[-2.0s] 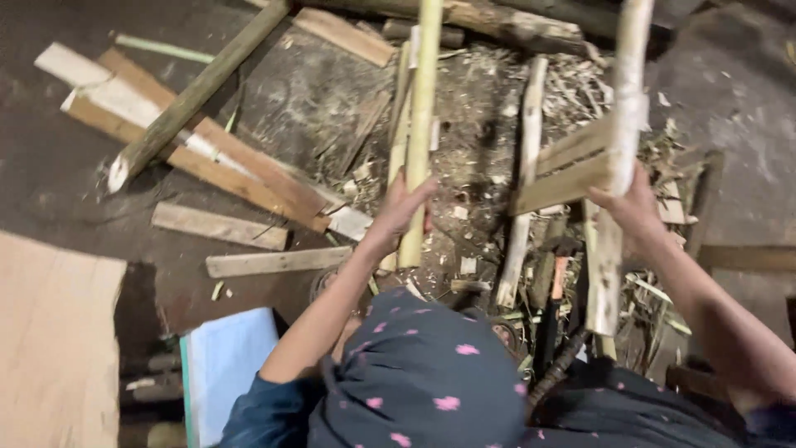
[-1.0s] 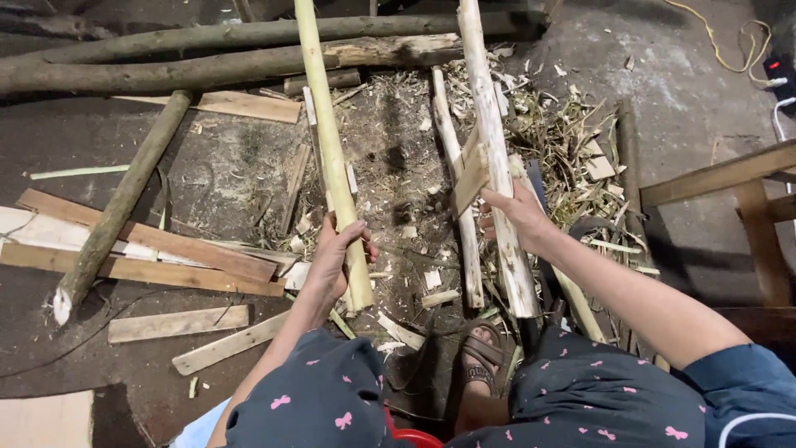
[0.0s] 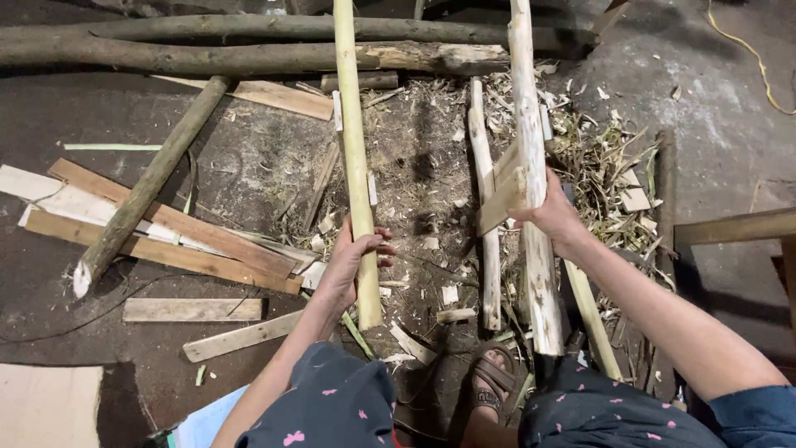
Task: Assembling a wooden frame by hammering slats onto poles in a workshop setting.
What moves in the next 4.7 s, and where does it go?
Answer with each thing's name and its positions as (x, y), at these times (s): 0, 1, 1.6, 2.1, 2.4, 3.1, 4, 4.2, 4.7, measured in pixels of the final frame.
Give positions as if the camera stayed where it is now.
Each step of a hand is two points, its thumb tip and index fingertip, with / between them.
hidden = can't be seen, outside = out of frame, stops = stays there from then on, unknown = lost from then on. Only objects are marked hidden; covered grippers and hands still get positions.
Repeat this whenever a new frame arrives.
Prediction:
yellow-green pole frame with two slats: (356, 168) (346, 180) (352, 179) (348, 182) (345, 184) (297, 183) (300, 186) (311, 180) (309, 185)
white pole frame with two slats: (510, 187) (518, 191) (525, 191) (525, 191) (524, 191) (521, 190) (526, 192) (527, 193) (510, 194)
left hand: (381, 237)/(366, 206) (369, 222)/(352, 205) (373, 215)/(356, 204) (369, 218)/(352, 205) (364, 218)/(349, 209) (270, 242)/(261, 238) (283, 242)/(270, 233) (293, 234)/(279, 225) (303, 235)/(288, 225)
right hand: (509, 216)/(535, 161) (527, 215)/(558, 168) (528, 213)/(560, 168) (528, 215)/(558, 170) (529, 217)/(556, 171) (530, 216)/(557, 171) (542, 215)/(564, 171) (536, 216)/(556, 168) (523, 216)/(548, 174)

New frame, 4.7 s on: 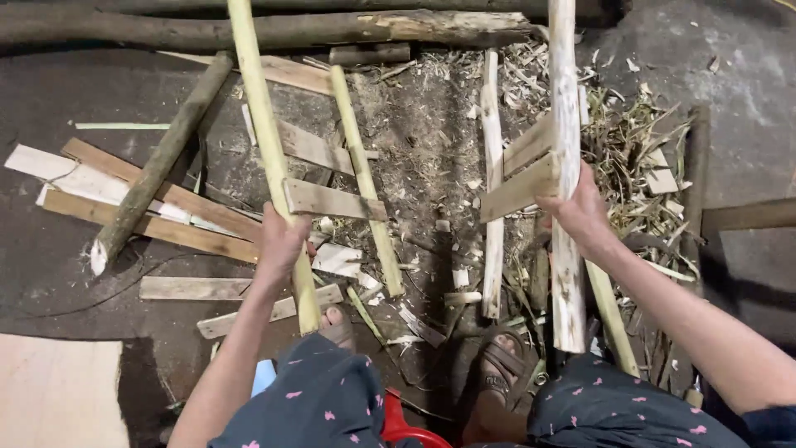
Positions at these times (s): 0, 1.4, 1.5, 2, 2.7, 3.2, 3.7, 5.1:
yellow-green pole frame with two slats: (316, 165) (318, 72) (296, 83) (303, 114) (323, 102) stops
white pole frame with two slats: (527, 177) (564, 179) (563, 187) (568, 199) (448, 137) (409, 151) (419, 146) (435, 184)
left hand: (309, 217)/(295, 206) (289, 192)/(283, 146) (288, 184)/(278, 148) (323, 212)/(318, 185) (408, 145)/(419, 136) (357, 179)/(367, 150) (358, 180)/(371, 148) (329, 172)/(355, 164)
right hand: (541, 200)/(570, 155) (588, 219)/(609, 170) (596, 226)/(616, 176) (594, 253)/(626, 194) (494, 257)/(508, 197) (418, 318)/(426, 247) (424, 318)/(436, 252) (511, 189)/(507, 184)

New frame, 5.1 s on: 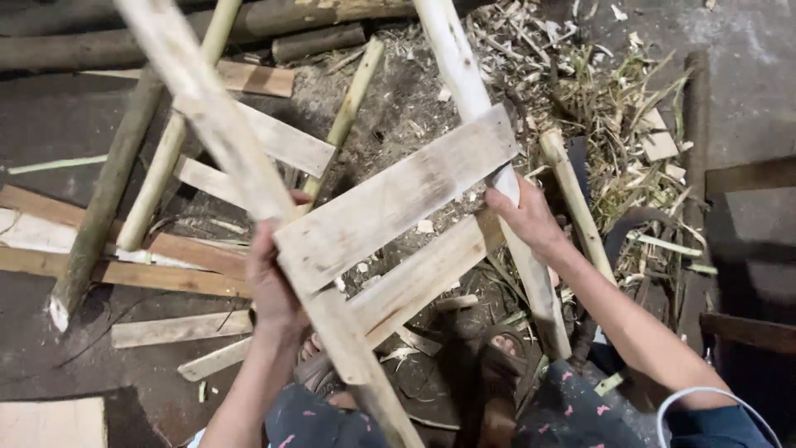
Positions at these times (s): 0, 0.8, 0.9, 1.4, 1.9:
white pole frame with two slats: (398, 205) (419, 178) (419, 175) (439, 168) (437, 155)
left hand: (263, 223)/(298, 201) (362, 229)/(314, 203) (358, 223)/(310, 200) (360, 242)/(356, 236) (363, 240)/(359, 236)
right hand: (487, 195)/(483, 184) (490, 195)/(498, 185) (488, 193)/(497, 186) (497, 204)/(505, 196) (500, 208)/(510, 187)

